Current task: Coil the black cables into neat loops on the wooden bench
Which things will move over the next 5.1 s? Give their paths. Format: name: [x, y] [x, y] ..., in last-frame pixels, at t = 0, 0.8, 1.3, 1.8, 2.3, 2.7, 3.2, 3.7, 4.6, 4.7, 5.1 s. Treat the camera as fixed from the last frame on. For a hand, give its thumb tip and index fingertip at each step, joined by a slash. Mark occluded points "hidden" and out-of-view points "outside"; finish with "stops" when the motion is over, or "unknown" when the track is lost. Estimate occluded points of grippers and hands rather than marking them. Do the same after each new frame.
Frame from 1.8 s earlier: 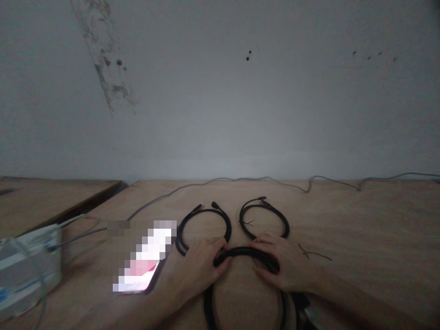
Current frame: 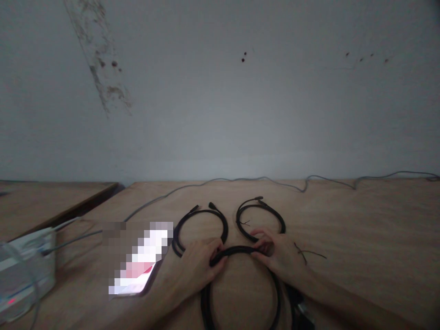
right hand: [257, 253]/[250, 236] [254, 251]/[254, 249] [255, 248]/[250, 249] [260, 248]/[254, 256] [260, 249]/[252, 252] [260, 249]/[252, 256] [255, 251]/[251, 254] [254, 249]/[252, 248] [253, 254]/[253, 256] stops

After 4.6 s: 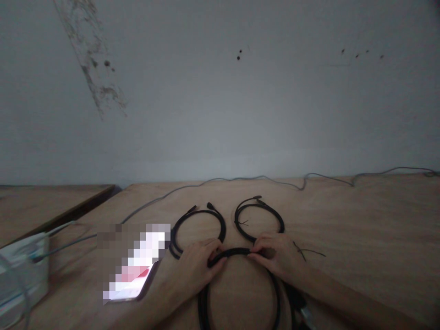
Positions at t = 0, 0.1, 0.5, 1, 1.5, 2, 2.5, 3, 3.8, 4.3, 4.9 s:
right hand: [251, 254]/[252, 257] [251, 253]/[252, 257] [252, 251]/[250, 255] [253, 249]/[249, 249] [255, 249]/[250, 248] [250, 257]/[248, 253] [251, 256]/[247, 255] [251, 257]/[247, 257] [254, 253]/[248, 255] [252, 249]/[251, 242] [256, 251]/[251, 250]

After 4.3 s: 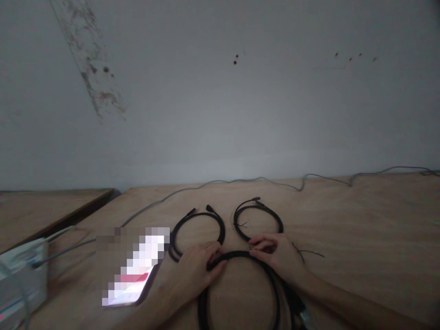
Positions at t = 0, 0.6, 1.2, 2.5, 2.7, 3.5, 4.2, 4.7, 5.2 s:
left hand: [223, 263]/[223, 262] [223, 264]/[222, 263] [223, 264]/[223, 262] [223, 263]/[223, 261] [223, 264]/[222, 262] [224, 264]/[221, 264] [222, 264]/[219, 265] [219, 258]/[221, 257] [217, 256]/[216, 256]
right hand: [251, 251]/[250, 244] [255, 252]/[250, 252] [260, 254]/[252, 255] [258, 257]/[255, 258] [251, 252]/[256, 256] [260, 255]/[258, 257] [261, 254]/[256, 259] [256, 249]/[268, 257] [267, 268]/[269, 265]

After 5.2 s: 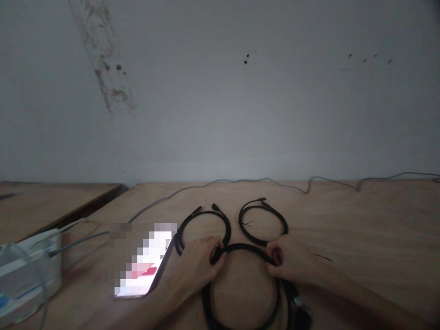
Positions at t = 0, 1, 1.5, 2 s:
left hand: [223, 254]/[222, 254] [223, 258]/[219, 258] [223, 267]/[215, 267] [223, 264]/[221, 262]
right hand: [273, 268]/[275, 266] [267, 262]/[283, 261] unknown

